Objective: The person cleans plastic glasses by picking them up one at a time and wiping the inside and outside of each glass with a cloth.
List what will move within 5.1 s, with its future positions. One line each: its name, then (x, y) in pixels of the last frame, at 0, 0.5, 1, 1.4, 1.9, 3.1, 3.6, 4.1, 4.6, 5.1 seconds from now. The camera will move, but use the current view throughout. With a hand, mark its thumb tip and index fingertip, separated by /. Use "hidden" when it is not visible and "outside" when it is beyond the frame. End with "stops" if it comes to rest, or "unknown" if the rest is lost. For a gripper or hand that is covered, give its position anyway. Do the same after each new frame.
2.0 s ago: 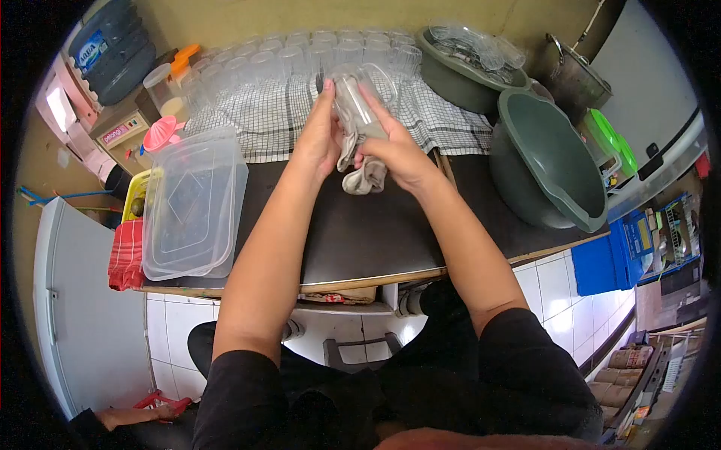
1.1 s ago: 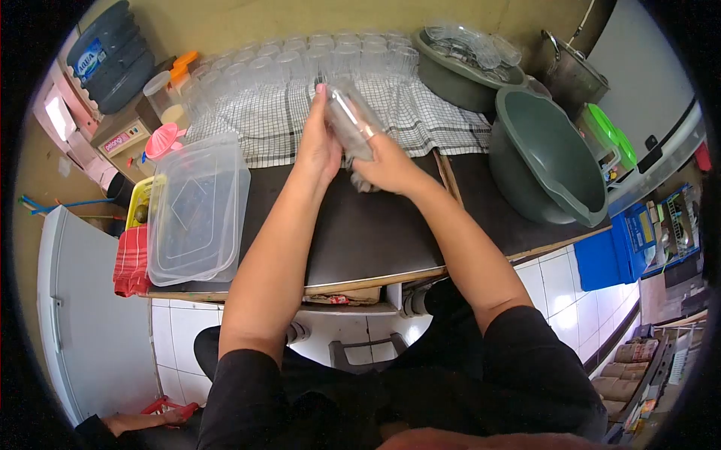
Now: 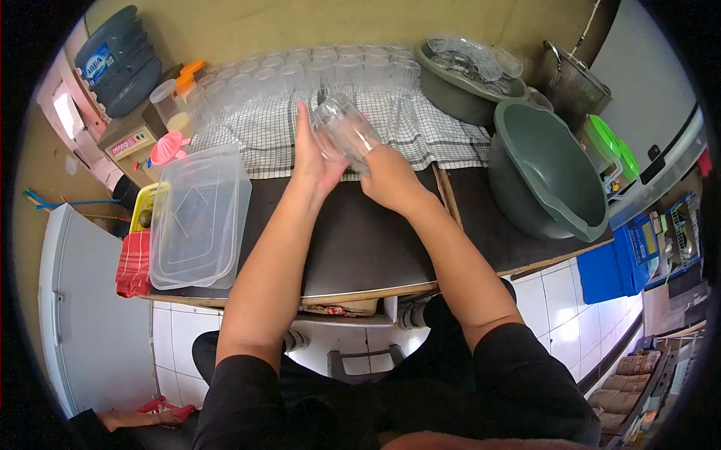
clear plastic glass: (344, 128) (346, 117) (311, 117) (388, 125) (387, 121) (229, 101) hidden hidden hidden hidden
beige wiping cloth: (358, 160) (354, 181) (334, 160) (357, 185) (369, 176) (338, 122) (353, 124) (368, 136) stops
clear plastic glass: hidden hidden hidden hidden hidden hidden hidden hidden (493, 66) (508, 56)
left hand: (304, 102)/(349, 104) (319, 109)/(354, 108) (301, 103)/(336, 107) (400, 153)/(363, 105) (370, 135)/(367, 140) (369, 135)/(388, 147) (378, 133)/(370, 149) stops
right hand: (367, 167)/(351, 122) (354, 167)/(340, 126) (337, 172)/(334, 122) (386, 112)/(388, 103) (385, 112)/(396, 105) (218, 109)/(234, 81) (221, 101)/(242, 81) (487, 60)/(500, 56) (480, 63)/(494, 58) (497, 35)/(516, 35)

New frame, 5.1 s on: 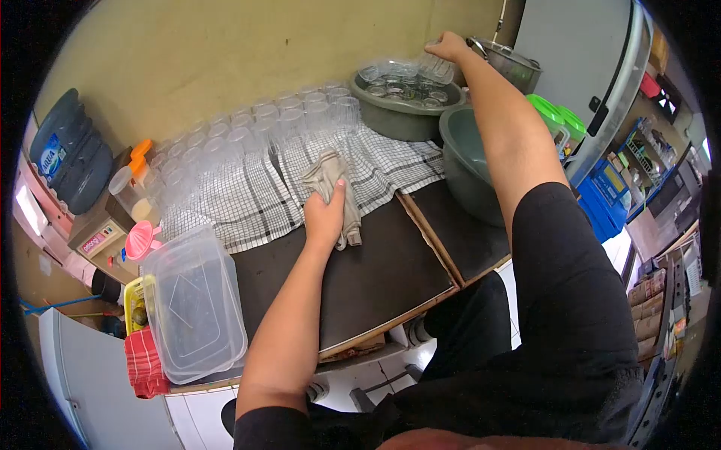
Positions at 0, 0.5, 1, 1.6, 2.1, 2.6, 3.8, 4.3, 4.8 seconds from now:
beige wiping cloth: (335, 189) (359, 206) (355, 236) (347, 229) (340, 266) (358, 267) (416, 255) (383, 232) (388, 284)
clear plastic glass: (437, 66) (404, 37) (298, 181) (273, 177) stops
left hand: (342, 181)/(340, 193) (355, 193)/(335, 187) (325, 175)/(281, 160) (299, 177)/(263, 172) (298, 176)/(267, 175) stops
right hand: (423, 50)/(440, 44) (409, 30)/(403, 39) (315, 195)/(324, 158) (370, 225)/(355, 212) (352, 252)/(342, 229) (342, 243)/(342, 234) (369, 39)/(391, 31) (337, 115)/(345, 98) (417, 329)/(422, 309)

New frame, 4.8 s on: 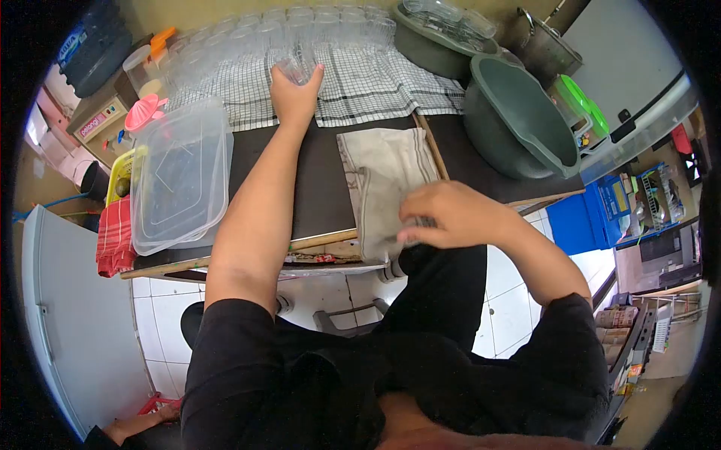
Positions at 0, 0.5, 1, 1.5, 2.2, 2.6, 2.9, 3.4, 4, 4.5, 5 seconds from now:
beige wiping cloth: (386, 186) (394, 193) (392, 190) (391, 144) (393, 168) (427, 139) (392, 65) (385, 70) (390, 79) (384, 89) (396, 86)
clear plastic glass: (295, 63) (294, 63) (297, 63) (296, 63) (298, 62) (307, 69) (332, 67) (343, 85) (351, 86) (351, 88) (364, 96)
left hand: (322, 66)/(289, 66) (323, 66)/(290, 66) (324, 66)/(291, 66) (323, 67)/(292, 66) (325, 67)/(291, 64) (318, 56)/(305, 55) (322, 52)/(336, 57) (348, 66)/(344, 78) (353, 67)/(355, 79) (349, 69)/(348, 84) (361, 78)/(363, 92)
right hand: (408, 231)/(417, 214) (378, 119)/(380, 115) (379, 140)/(388, 131) (369, 71)/(378, 72) (393, 158)/(388, 130) (440, 105)/(423, 109) (390, 49)/(381, 55) (371, 59)/(386, 46) (382, 64)/(384, 55) (379, 61)/(385, 64) (391, 57)/(393, 64)

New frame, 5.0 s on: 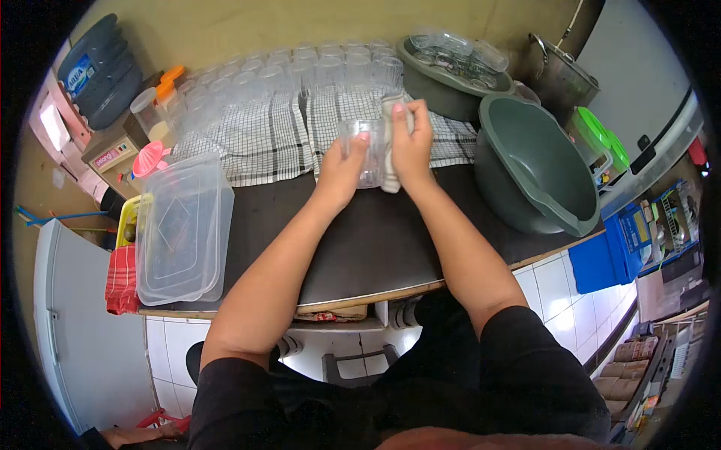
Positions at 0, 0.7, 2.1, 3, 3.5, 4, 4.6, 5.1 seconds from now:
beige wiping cloth: (391, 146) (368, 171) (373, 159) (357, 180) (363, 177) (370, 168) (365, 171) (372, 154)
clear plastic glass: (363, 153) (334, 144) (343, 143) (319, 130) (326, 134) (333, 140) stops
left hand: (358, 135)/(363, 147) (319, 128)/(333, 134) (323, 117)/(338, 136) (295, 113)/(326, 129) (300, 116)/(332, 127) (310, 116)/(343, 134) (305, 113)/(340, 125) (307, 113)/(343, 126)
right hand: (389, 110)/(392, 117) (361, 123)/(364, 132) (352, 142)/(353, 130) (330, 170)/(328, 157) (336, 154)/(338, 141) (344, 144)/(347, 130) (339, 153)/(340, 139) (348, 138)/(351, 124)

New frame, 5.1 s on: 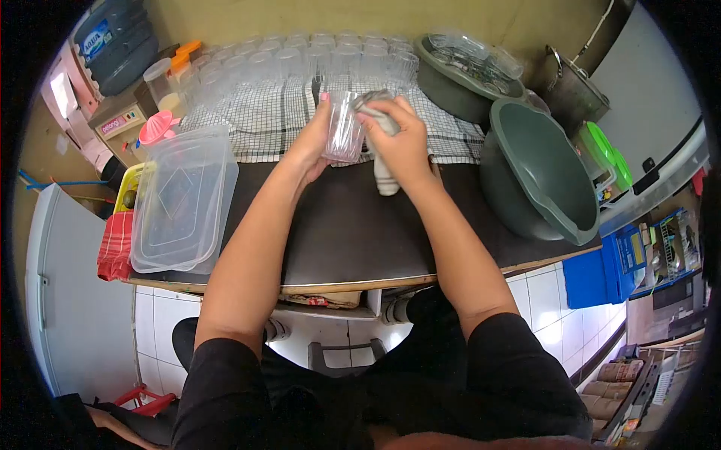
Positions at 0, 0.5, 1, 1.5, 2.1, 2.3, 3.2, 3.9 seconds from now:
beige wiping cloth: (382, 141) (386, 142) (378, 148) (391, 168) (388, 166) (383, 174) (388, 173) (374, 154)
clear plastic glass: (345, 127) (345, 128) (339, 122) (352, 128) (353, 115) (349, 120) (349, 118) (338, 113)
left hand: (322, 95)/(355, 112) (328, 96)/(358, 112) (311, 92)/(347, 99) (372, 121)/(354, 102) (378, 137)/(347, 94) (376, 141)/(347, 96) (369, 128)/(332, 101) (364, 119)/(333, 91)
right hand: (360, 123)/(364, 109) (361, 122)/(366, 111) (363, 116)/(368, 107) (376, 115)/(367, 120) (375, 108)/(363, 113) (368, 112)/(356, 118) (371, 118)/(358, 123) (372, 118)/(372, 105)

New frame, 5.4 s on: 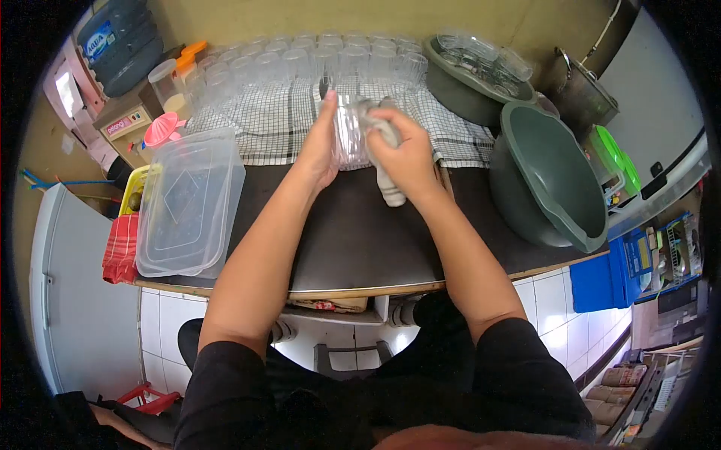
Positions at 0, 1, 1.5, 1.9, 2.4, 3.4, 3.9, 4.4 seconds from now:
beige wiping cloth: (384, 157) (390, 158) (387, 171) (386, 171) (389, 168) (394, 166) (397, 155) (421, 121)
clear plastic glass: (350, 133) (353, 132) (351, 125) (343, 118) (347, 130) (353, 118) (358, 129) (353, 133)
left hand: (329, 92)/(362, 105) (326, 94)/(362, 109) (336, 100)/(369, 112) (325, 100)/(361, 107) (334, 101)/(370, 118) (330, 95)/(366, 109) (336, 102)/(376, 117) (337, 105)/(360, 118)
right hand: (370, 132)/(370, 115) (379, 130)/(377, 116) (376, 135)/(374, 120) (370, 142)/(367, 130) (371, 144)/(371, 136) (375, 145)/(375, 134) (386, 130)/(388, 120) (432, 95)/(433, 83)

